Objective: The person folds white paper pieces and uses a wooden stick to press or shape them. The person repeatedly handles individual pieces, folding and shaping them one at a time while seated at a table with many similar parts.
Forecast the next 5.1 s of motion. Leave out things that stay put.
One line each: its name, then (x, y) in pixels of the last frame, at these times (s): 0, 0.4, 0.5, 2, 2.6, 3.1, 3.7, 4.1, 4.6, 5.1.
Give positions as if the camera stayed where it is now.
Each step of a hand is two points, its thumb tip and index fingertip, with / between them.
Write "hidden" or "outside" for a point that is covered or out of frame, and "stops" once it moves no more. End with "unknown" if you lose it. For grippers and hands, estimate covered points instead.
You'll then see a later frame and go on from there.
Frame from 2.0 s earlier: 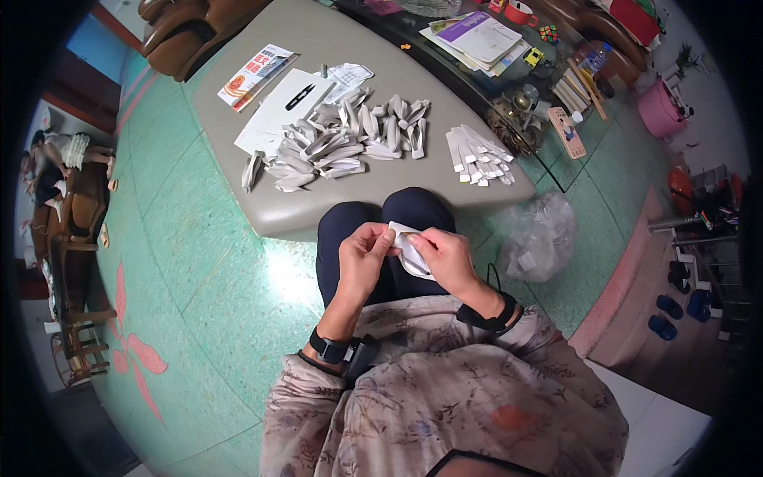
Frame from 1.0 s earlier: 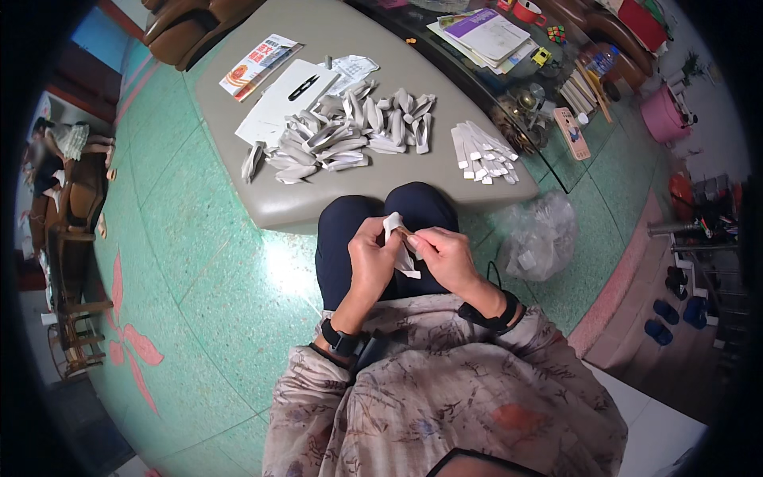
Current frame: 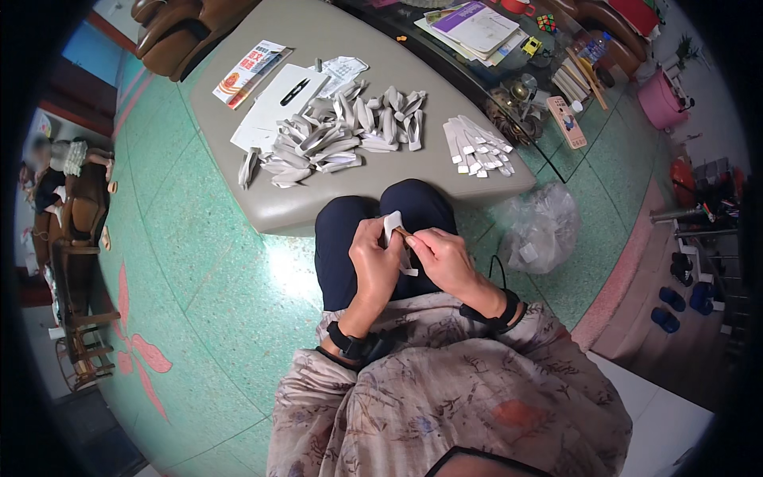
white V-shaped piece: (398, 240) (402, 243) (403, 245) (402, 252) (405, 238) (417, 252) (418, 251) (417, 251) (413, 248) (422, 267)
thin wooden stick: (408, 236) (445, 248) (456, 247) (464, 255) (411, 243) (449, 232) (459, 240) (438, 237) (455, 239) (457, 249)
left hand: (396, 230)/(391, 222) (401, 235)/(399, 225) (402, 236)/(400, 225) (392, 225)/(396, 225) (386, 225)/(391, 222) (404, 236)/(405, 235) (399, 230)/(406, 233) (400, 229)/(406, 235) (394, 233)/(400, 237) (393, 266)/(397, 262)
right hand: (413, 239)/(420, 242) (412, 241)/(415, 242) (415, 238)/(417, 238) (411, 244)/(414, 245) (413, 240)/(419, 241) (415, 230)/(417, 229) (430, 238)/(431, 233) (428, 236)/(429, 230) (434, 234)/(435, 231) (440, 258)/(445, 241)

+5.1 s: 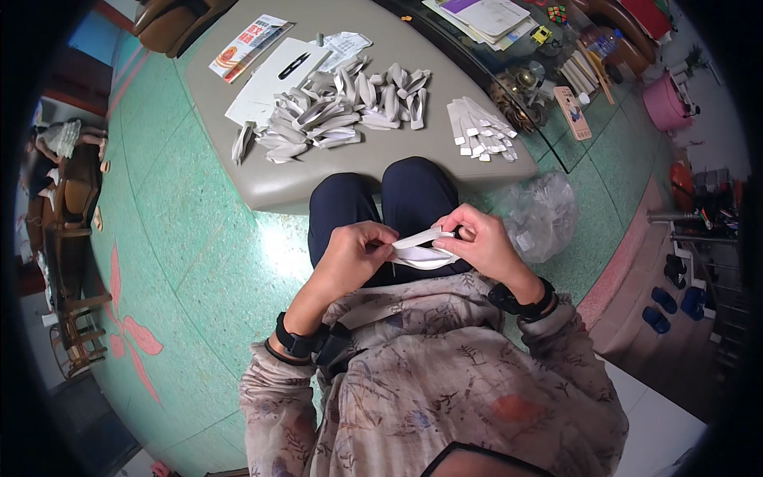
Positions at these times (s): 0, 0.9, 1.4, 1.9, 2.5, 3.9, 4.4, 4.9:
white V-shaped piece: (421, 249) (414, 256) (413, 261) (410, 262) (406, 261) (407, 246) (425, 239) (429, 245)
thin wooden stick: (459, 233) hidden hidden (470, 238) hidden (440, 236) hidden hidden
left hand: (390, 247)/(395, 243) (391, 243)/(394, 239) (404, 242)/(407, 238) (418, 245)/(419, 247) (412, 242)/(407, 244) (396, 232)/(399, 224) (390, 248)/(397, 226) (424, 243)/(423, 233)
right hand: (441, 241)/(447, 223) (439, 232)/(444, 233) (443, 238)/(446, 242) (437, 241)/(445, 245) (435, 251)/(436, 245) (419, 227)/(421, 231) (445, 231)/(444, 228) (441, 238)/(441, 232)

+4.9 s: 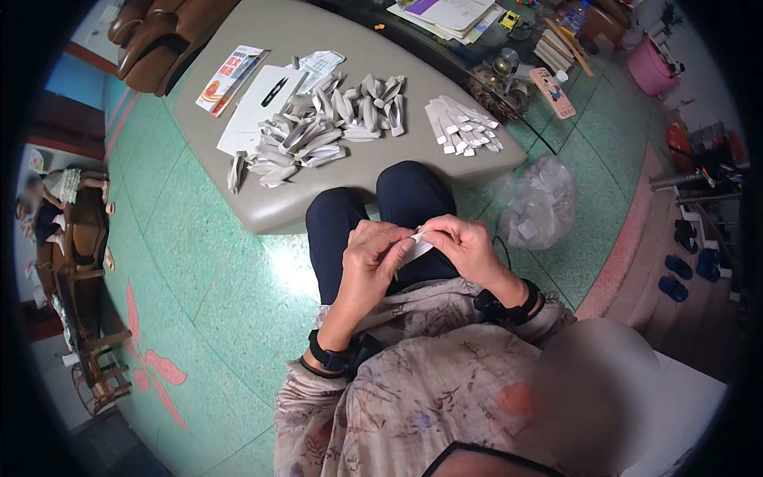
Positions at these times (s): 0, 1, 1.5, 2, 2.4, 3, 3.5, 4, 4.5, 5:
white V-shaped piece: (415, 246) (416, 254) (417, 256) (420, 259) (415, 264) (401, 260) (406, 266) (401, 265) (423, 241) (417, 251)
thin wooden stick: hidden hidden hidden hidden hidden (445, 246) (435, 265) (435, 258) (458, 213) (439, 223)
left hand: (410, 244)/(408, 235) (404, 245)/(402, 241) (400, 249)/(398, 242) (400, 254)/(397, 244) (405, 249)/(400, 238) (389, 245)/(396, 245) (389, 250)/(386, 244) (390, 244)/(386, 232) (394, 256)/(395, 253) (402, 239)/(392, 254)
right hand: (426, 237)/(425, 232) (426, 237)/(427, 233) (426, 238)/(429, 233) (425, 243)/(425, 239) (424, 249)/(428, 246) (409, 254)/(413, 240) (410, 260)/(411, 247) (406, 259)/(411, 249) (425, 222)/(426, 222) (403, 227)/(407, 232)

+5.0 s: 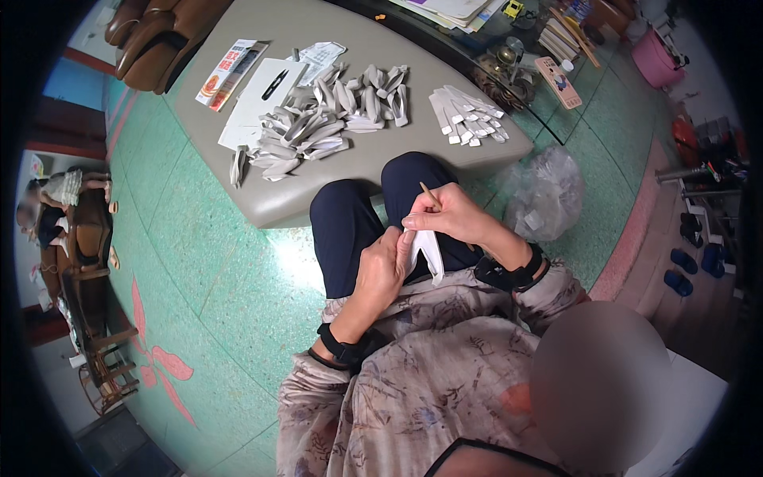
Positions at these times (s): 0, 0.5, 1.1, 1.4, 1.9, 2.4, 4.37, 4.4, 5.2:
white V-shaped piece: (423, 244) (403, 214) (396, 209) (401, 228) (411, 224) (415, 223) (400, 222) stops
thin wooden stick: (446, 216) (452, 213) (457, 216) (459, 217) (460, 222) (460, 226) (453, 236) (454, 238) (456, 225)
left hand: (408, 232)/(398, 248) (386, 217)/(400, 224) (395, 217)/(391, 218) (397, 227)/(403, 217) (404, 223)/(400, 224) (409, 229)/(404, 233) (401, 220)/(403, 218) stops
right hand: (410, 220)/(414, 225) (415, 212)/(415, 207) (415, 220)/(416, 196) (429, 228)/(416, 222) (420, 224)/(425, 225) (421, 223)/(425, 219) (423, 234)/(420, 240) (425, 237)/(422, 243) (420, 226)/(421, 228)

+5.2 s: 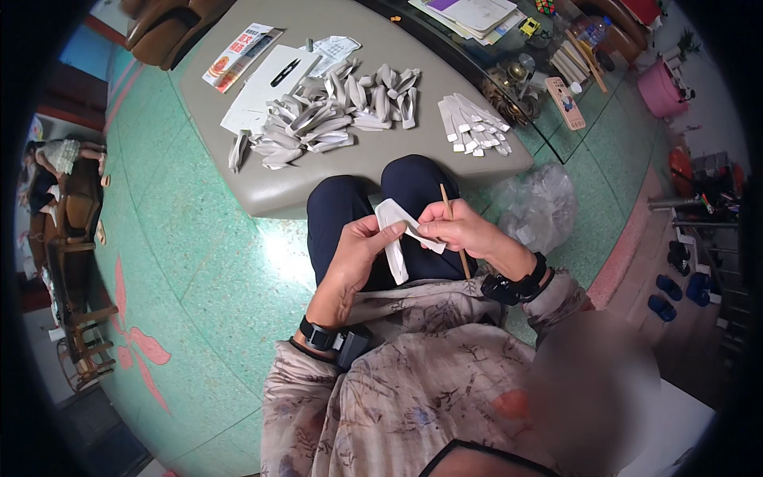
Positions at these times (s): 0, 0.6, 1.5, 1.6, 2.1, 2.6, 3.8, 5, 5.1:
white V-shaped piece: (397, 227) (388, 229) (384, 229) (390, 230) (379, 220) (378, 216) (405, 224) (416, 212) (415, 212)
thin wooden stick: (455, 231) (451, 231) (435, 222) (439, 220) (442, 224) (453, 235) hidden (443, 229) (441, 230)
left hand: (399, 226)/(403, 224) (395, 226)/(398, 228) (374, 212)/(391, 227) (381, 216)/(395, 226) (392, 219)/(397, 224) (392, 218)/(394, 219) (397, 239)/(412, 233) (406, 227)/(404, 222) (404, 223)/(402, 222)
right hand: (421, 228)/(421, 231) (415, 232)/(416, 231) (406, 230)/(420, 231) (408, 227)/(422, 228) (407, 232)/(416, 233) (412, 227)/(411, 222) (412, 224)/(417, 223) (414, 209)/(412, 219) (412, 208)/(411, 218)

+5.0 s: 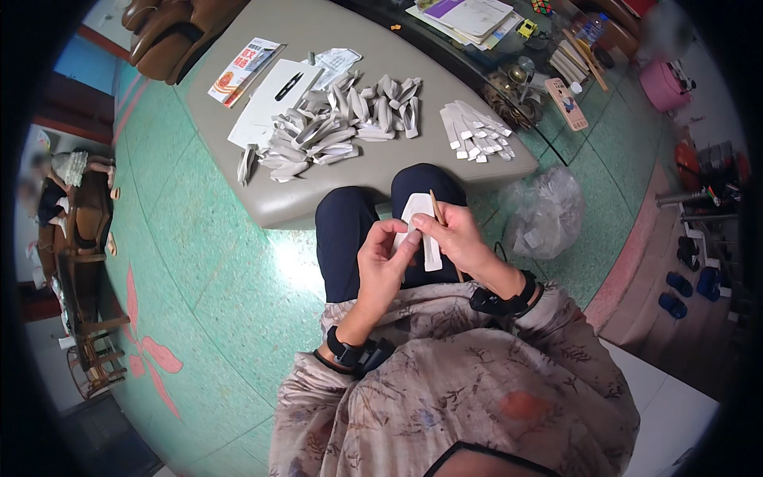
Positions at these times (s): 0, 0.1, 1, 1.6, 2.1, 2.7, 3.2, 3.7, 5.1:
white V-shaped piece: (420, 221) (419, 220) (418, 215) (424, 212) (422, 208) (426, 206) (425, 209) (385, 190) (398, 224)
left hand: (411, 235)/(409, 231) (409, 232)/(407, 230) (407, 225)/(404, 226) (412, 229)/(408, 232) (407, 227)/(402, 230) (403, 225)/(399, 229) (406, 230)/(401, 226) (390, 210)/(389, 206) (393, 205)/(402, 212)
right hand: (418, 217)/(417, 227) (416, 217)/(415, 226) (416, 215)/(417, 225) (424, 212)/(421, 218) (419, 211)/(415, 211) (420, 213)/(417, 208) (417, 218)/(416, 212) (417, 225)/(420, 229) (418, 220)/(424, 236)

